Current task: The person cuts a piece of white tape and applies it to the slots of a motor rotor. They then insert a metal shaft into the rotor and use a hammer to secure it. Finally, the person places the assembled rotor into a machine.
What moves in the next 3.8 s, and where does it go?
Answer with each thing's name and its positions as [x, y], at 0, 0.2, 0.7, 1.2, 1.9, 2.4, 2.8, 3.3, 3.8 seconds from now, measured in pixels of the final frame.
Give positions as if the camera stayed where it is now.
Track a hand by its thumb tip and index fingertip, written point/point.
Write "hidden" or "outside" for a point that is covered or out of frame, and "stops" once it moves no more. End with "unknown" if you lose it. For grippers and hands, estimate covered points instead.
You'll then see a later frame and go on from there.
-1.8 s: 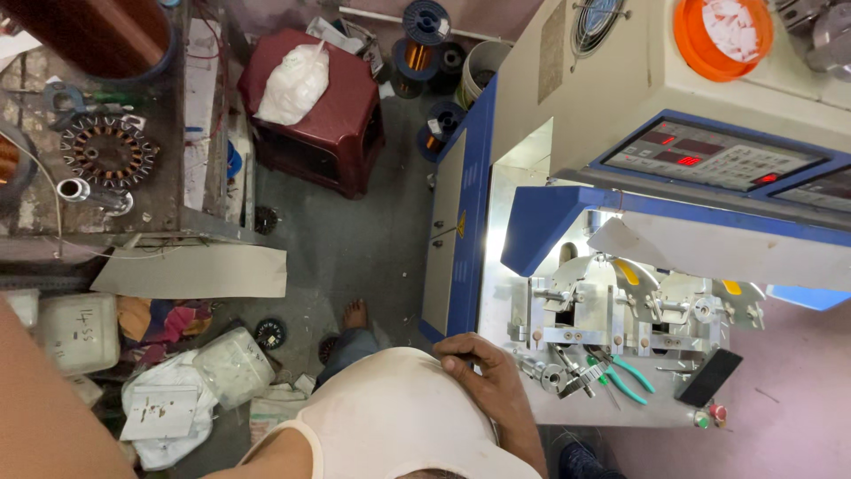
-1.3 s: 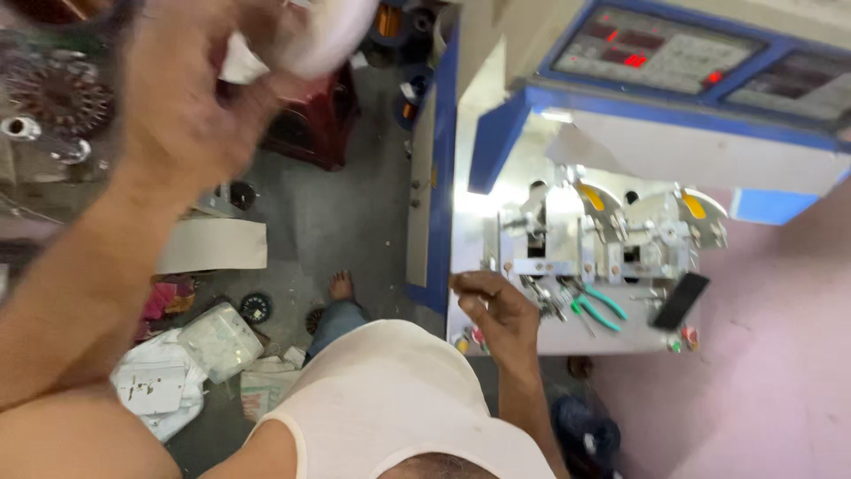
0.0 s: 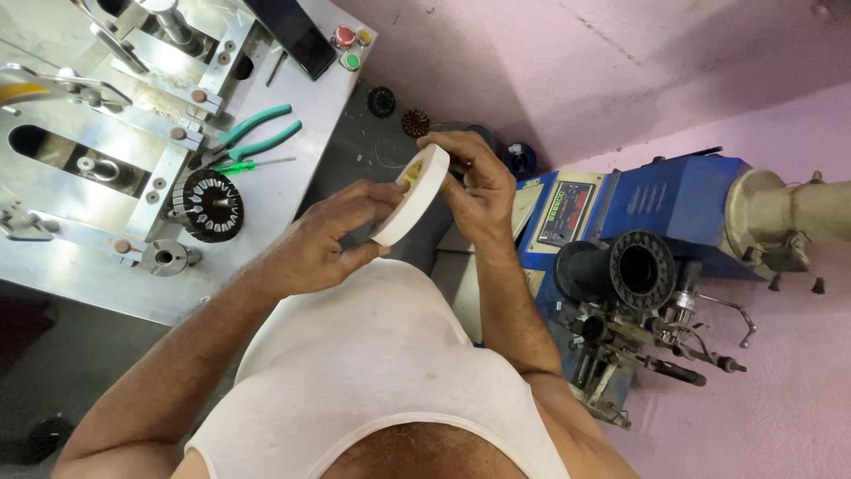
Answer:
roll of white tape: [412, 194] [390, 176] [383, 137] [389, 152] [416, 138] [442, 132] [464, 119] [513, 54] outside
left hand: [388, 257]/[404, 207] [397, 223]/[405, 169] [426, 179]/[401, 144] [446, 160]/[403, 141] [469, 152]/[425, 136] [495, 152]/[449, 135] [507, 143]/[472, 119] [528, 75]/[503, 68] outside
right hand: [425, 173]/[436, 135] [418, 158]/[424, 124] [407, 148]/[408, 110] [405, 128]/[400, 115] [441, 121]/[438, 85] [467, 116]/[464, 77] [481, 46]/[485, 5] [565, 6]/outside outside

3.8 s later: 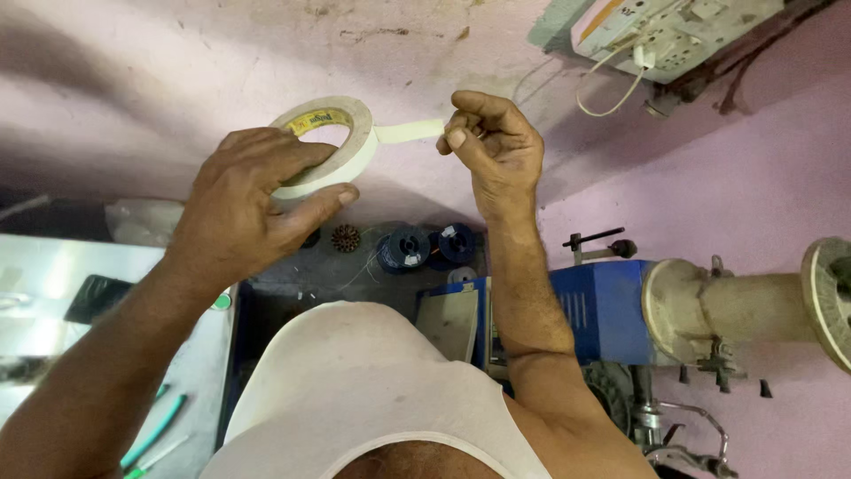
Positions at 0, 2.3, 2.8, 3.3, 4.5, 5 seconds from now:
roll of white tape: [322, 146] hidden hidden [10, 446] outside outside
right hand: [451, 129]/[458, 99] outside outside [304, 211]/[304, 229] outside outside

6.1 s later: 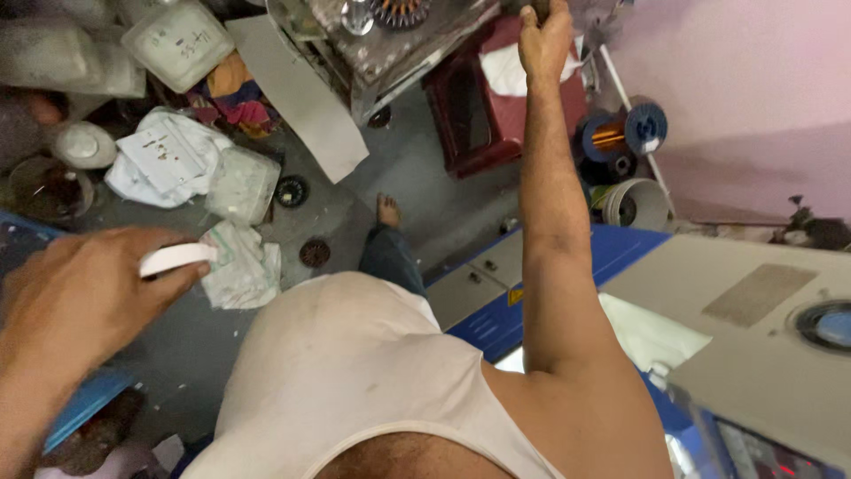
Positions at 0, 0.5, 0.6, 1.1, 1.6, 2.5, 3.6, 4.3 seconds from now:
roll of white tape: [173, 259] [186, 151] [178, 138] [116, 154] [71, 261] [25, 309] [75, 314] [56, 344]
blue-handled scissors: hidden hidden hidden [543, 48] [212, 312] [225, 329] [145, 332] [170, 348]
strip of white tape: hidden [291, 119] [272, 108] [213, 126] [123, 256] [93, 292] [142, 304] [130, 330]
left hand: [201, 277]/[181, 253] [220, 154]/[202, 143] [215, 143]/[193, 130] [145, 169]/[123, 144] [95, 274]/[74, 248] [46, 323]/[18, 291] [88, 329]/[59, 310] [84, 354]/[73, 324]

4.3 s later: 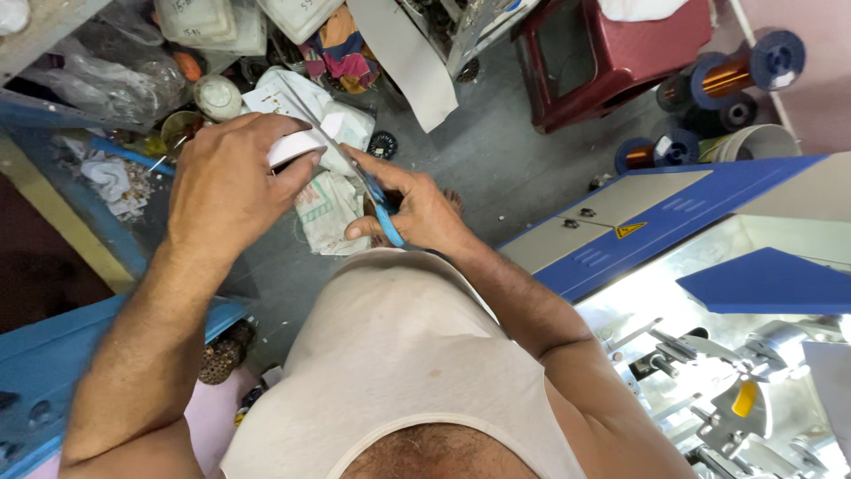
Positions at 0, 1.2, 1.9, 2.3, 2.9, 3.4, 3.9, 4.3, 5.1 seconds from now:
blue-handled scissors: [363, 180] [575, 86] [501, 166] [473, 305] [530, 389] outside outside stops
strip of white tape: [335, 157] [554, 34] [487, 112] [417, 198] [453, 328] [500, 468] outside outside outside
left hand: [313, 159]/[305, 132] outside [477, 126]/[501, 108] [451, 196]/[460, 184] [458, 314]/[462, 307] [503, 461]/[512, 452] outside outside [574, 390]/[636, 417]
right hand: [349, 237]/[349, 145] [551, 147]/[574, 50] [471, 226]/[499, 132] [434, 372]/[478, 267] [493, 407]/[538, 387] outside outside outside outside

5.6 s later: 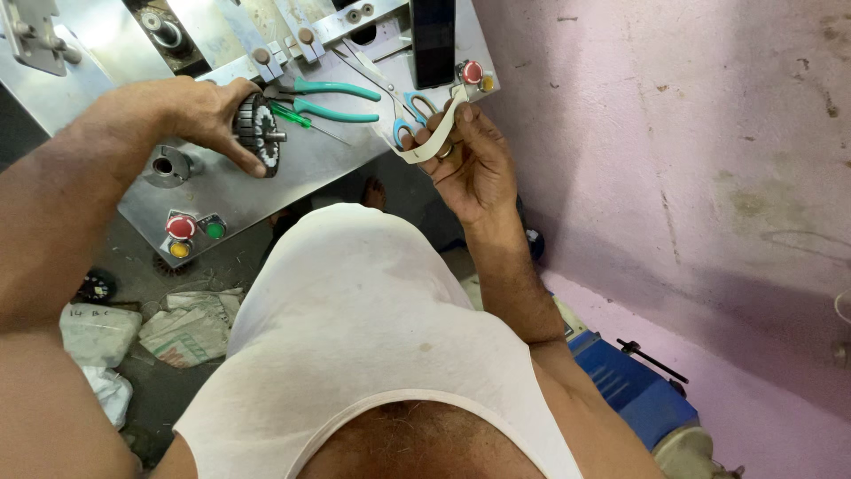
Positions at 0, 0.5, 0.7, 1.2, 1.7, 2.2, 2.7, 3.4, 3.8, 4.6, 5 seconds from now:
strip of white tape: [431, 144] [444, 156] [431, 159] [391, 241] [393, 254] [396, 266] [397, 277] [393, 269] hidden hidden hidden
black slotted motor rotor: [258, 134] [278, 135] [315, 166] [365, 261] [369, 276] [374, 282] [375, 284] [372, 282] [374, 285] [381, 231] [369, 190]
left hand: [255, 177]/[250, 96] [295, 180]/[268, 90] [323, 233]/[298, 107] [375, 345]/[371, 185] [379, 357]/[373, 203] [387, 362]/[376, 208] [383, 366]/[377, 211] [381, 362]/[371, 208] [388, 353]/[374, 222] [382, 284]/[387, 223] [362, 220]/[412, 204]
right hand: [470, 110]/[453, 112] [473, 129]/[462, 134] [450, 150]/[450, 139] [393, 239]/[399, 232] [396, 256]/[403, 254] [399, 264]/[401, 266] [409, 276]/[401, 274] [398, 271]/[399, 272] [429, 308]/[418, 234] [395, 232]/[412, 209] [409, 183]/[409, 176]

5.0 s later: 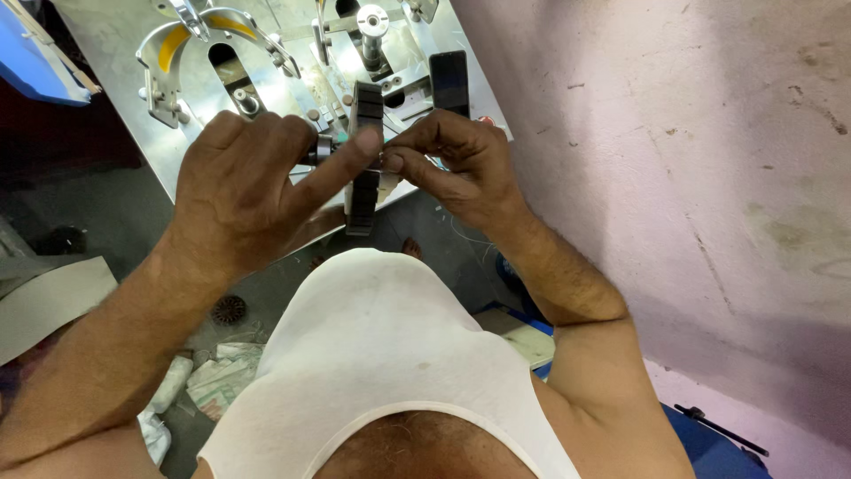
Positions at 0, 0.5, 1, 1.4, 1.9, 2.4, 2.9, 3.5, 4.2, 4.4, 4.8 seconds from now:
strip of white tape: hidden [377, 185] [371, 184] [383, 182] [397, 175] [380, 202] [389, 207] [400, 206] [390, 208] [389, 199] [391, 209]
black slotted motor rotor: [363, 158] [348, 160] [343, 153] [354, 150] [362, 157] [351, 188] [357, 187] [373, 184] [362, 182] stops
left hand: [364, 197]/[377, 135] [359, 241]/[330, 82] [350, 229]/[329, 77] [358, 230]/[339, 72] [327, 166]/[373, 170] [363, 267]/[345, 108] [367, 279]/[334, 81] [356, 211]/[389, 193] [381, 249]/[364, 146] [375, 235]/[372, 172] [364, 289]/[328, 86]
right hand: [398, 161]/[400, 158] [383, 156]/[379, 151] [394, 161]/[379, 116] [372, 160]/[372, 134] [394, 170]/[391, 152] [384, 190]/[378, 174] [390, 195]/[389, 180] [406, 193]/[398, 178] [394, 194]/[392, 178] [393, 193]/[388, 167] [399, 196]/[392, 174]

